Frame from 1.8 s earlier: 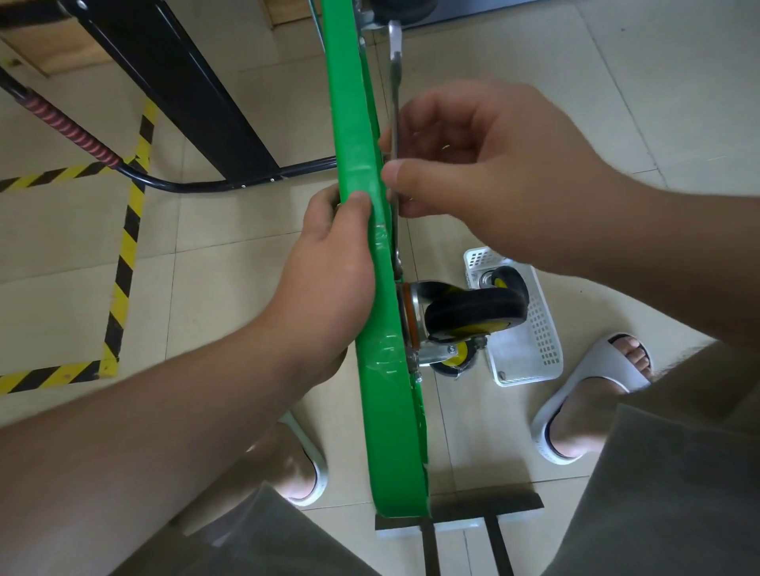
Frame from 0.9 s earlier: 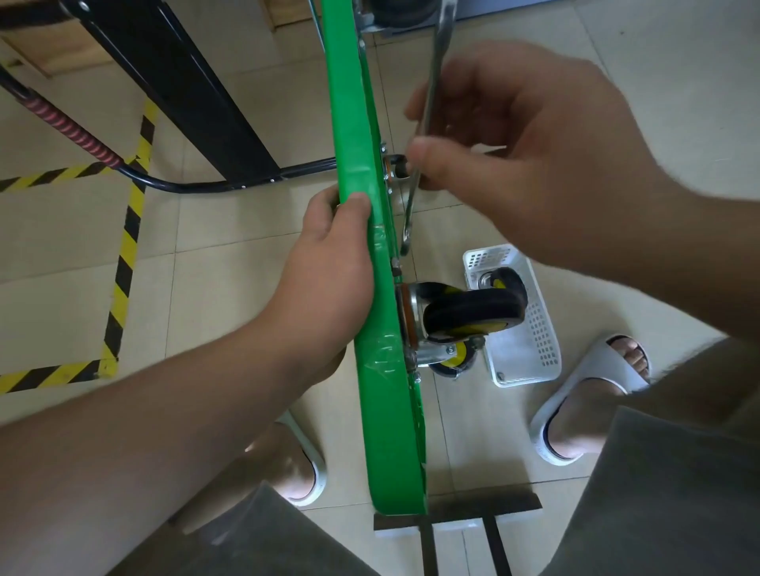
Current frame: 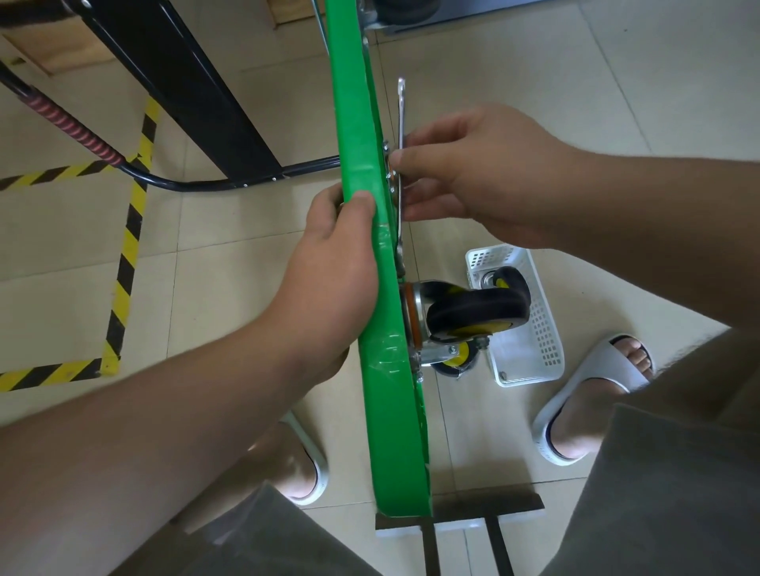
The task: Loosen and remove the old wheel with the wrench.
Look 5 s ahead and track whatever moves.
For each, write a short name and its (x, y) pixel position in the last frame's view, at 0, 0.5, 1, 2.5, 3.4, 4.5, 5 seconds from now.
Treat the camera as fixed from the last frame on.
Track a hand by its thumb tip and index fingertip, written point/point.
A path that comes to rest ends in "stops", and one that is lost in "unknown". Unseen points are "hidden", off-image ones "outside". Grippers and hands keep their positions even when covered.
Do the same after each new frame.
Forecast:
silver open-ended wrench: (400, 176) (416, 234) (421, 213) (404, 150) (436, 128) (392, 156) (415, 277)
left hand: (360, 191)/(379, 182) (371, 216)/(381, 203) (365, 221)/(379, 208) (365, 195)/(386, 186) (360, 191)/(381, 188) (363, 192)/(381, 180) (383, 217)/(374, 207)
right hand: (396, 164)/(396, 163) (411, 269)/(405, 240) (412, 247)/(406, 217) (402, 145)/(399, 146) (435, 129)/(433, 117) (391, 155)/(386, 150) (410, 286)/(401, 261)

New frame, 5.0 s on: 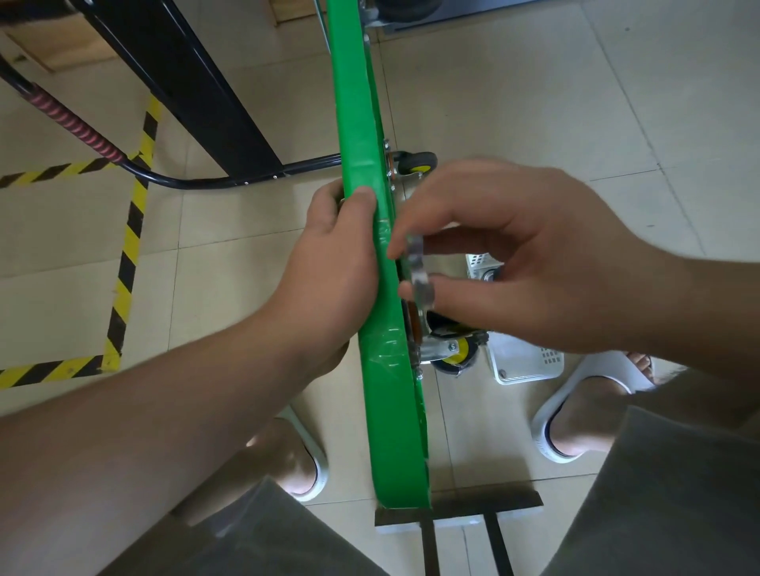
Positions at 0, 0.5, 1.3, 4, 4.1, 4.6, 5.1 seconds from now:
silver open-ended wrench: (414, 271) (424, 187) (463, 195) (498, 344) (498, 346) (507, 368) (507, 368)
left hand: (383, 212)/(374, 203) (357, 220)/(368, 206) (357, 188)/(376, 181) (367, 186)/(390, 198) (367, 188)/(390, 197) (364, 191)/(383, 182) (364, 187)/(380, 177)
right hand: (409, 279)/(401, 254) (414, 230)/(409, 203) (460, 196)/(462, 183) (514, 341)/(515, 335) (519, 338)/(516, 333) (483, 256)/(485, 266) (391, 223)/(415, 263)

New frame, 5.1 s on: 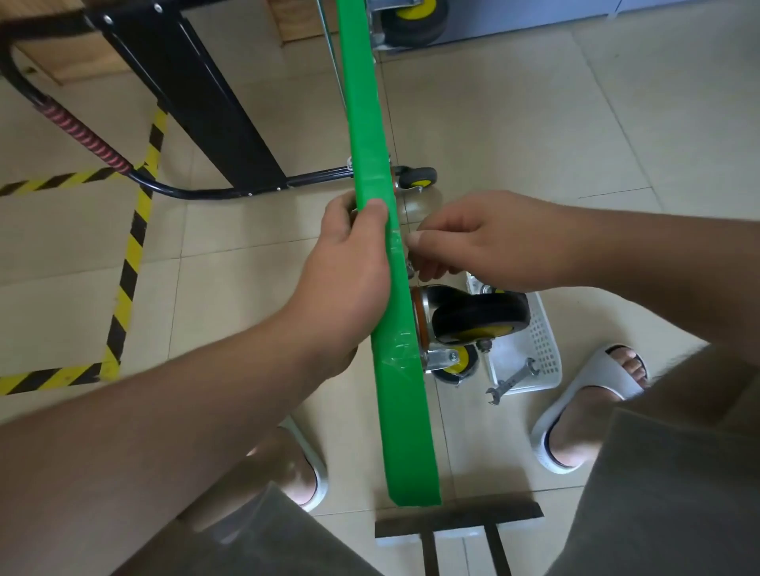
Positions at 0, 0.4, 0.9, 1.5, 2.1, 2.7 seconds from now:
right hand: (402, 234)/(422, 273) (402, 260)/(410, 275) (402, 262)/(409, 270) (410, 288)/(408, 270) (413, 287)/(409, 271) (403, 264)/(412, 281)

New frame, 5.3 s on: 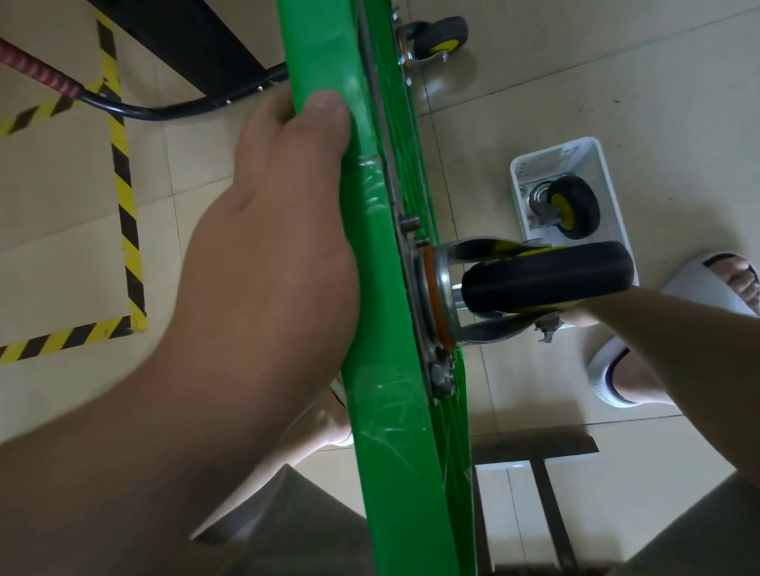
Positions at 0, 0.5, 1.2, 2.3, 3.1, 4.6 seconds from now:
silver open-ended wrench: (551, 329) (574, 317) (599, 304) (667, 337) (516, 509) (485, 490)

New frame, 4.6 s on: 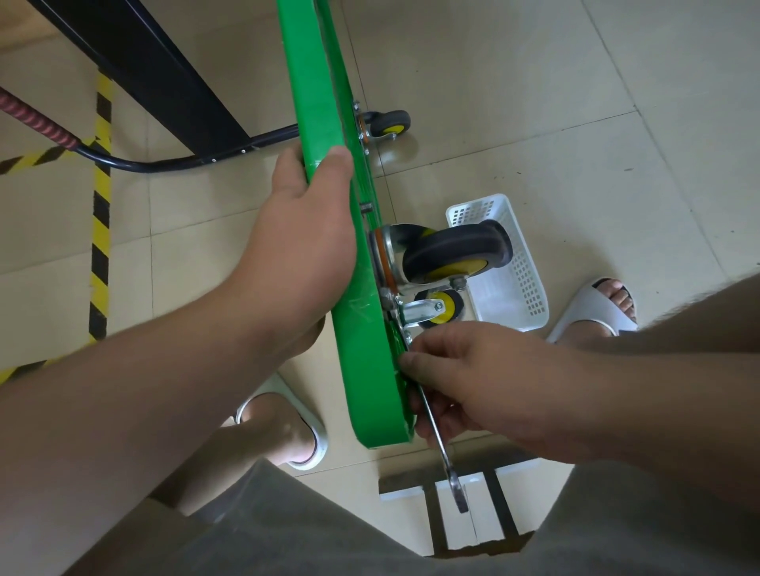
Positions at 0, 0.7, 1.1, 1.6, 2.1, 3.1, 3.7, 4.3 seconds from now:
silver open-ended wrench: (423, 398) (423, 396) (417, 339) (446, 378) (433, 392) (439, 363) (433, 400) (416, 333)
left hand: (333, 142)/(348, 140) (331, 146)/(347, 146) (328, 147)/(344, 144) (336, 151)/(355, 155) (338, 153)/(356, 153) (338, 151)/(352, 149) stops
right hand: (402, 358)/(395, 386) (410, 366)/(411, 384) (411, 342)/(404, 332) (431, 366)/(436, 373) (413, 355)/(412, 368) (423, 358)/(418, 338) (410, 358)/(404, 360) (406, 335)/(397, 324)

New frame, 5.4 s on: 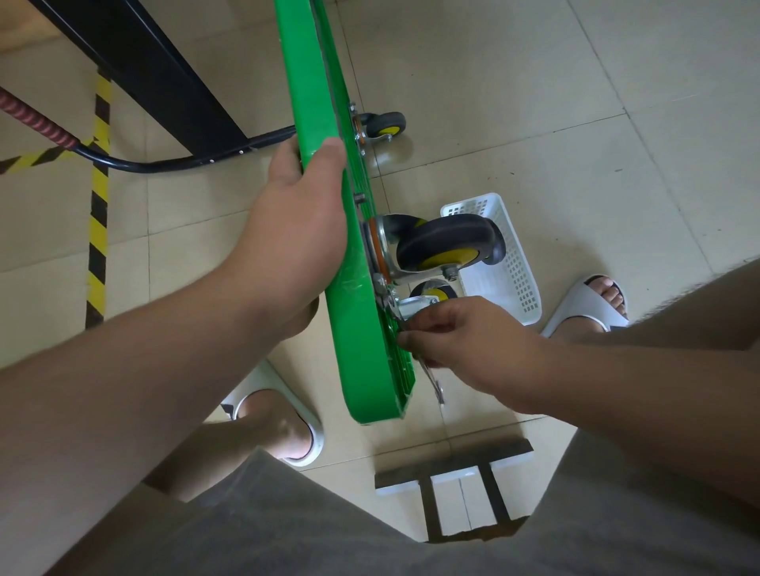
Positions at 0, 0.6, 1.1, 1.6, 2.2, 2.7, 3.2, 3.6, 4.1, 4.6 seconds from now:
silver open-ended wrench: (416, 350) (425, 348) (425, 385) (411, 331) (429, 362) (432, 379) (415, 339) (404, 312) (446, 367) (437, 380)
left hand: (337, 143)/(349, 139) (335, 142)/(348, 138) (334, 141)/(347, 137) (333, 140)/(345, 134) (333, 142)/(346, 138) (342, 165)/(351, 157) (339, 177)/(352, 170) (334, 175)/(347, 166) stops
right hand: (399, 336)/(396, 332) (412, 342)/(404, 336) (406, 357)/(402, 365) (401, 328)/(395, 321) (411, 351)/(412, 349) (410, 351)/(413, 360) (401, 334)/(397, 325) (398, 324)/(388, 315) (421, 348)/(426, 356) (412, 349)/(416, 365)

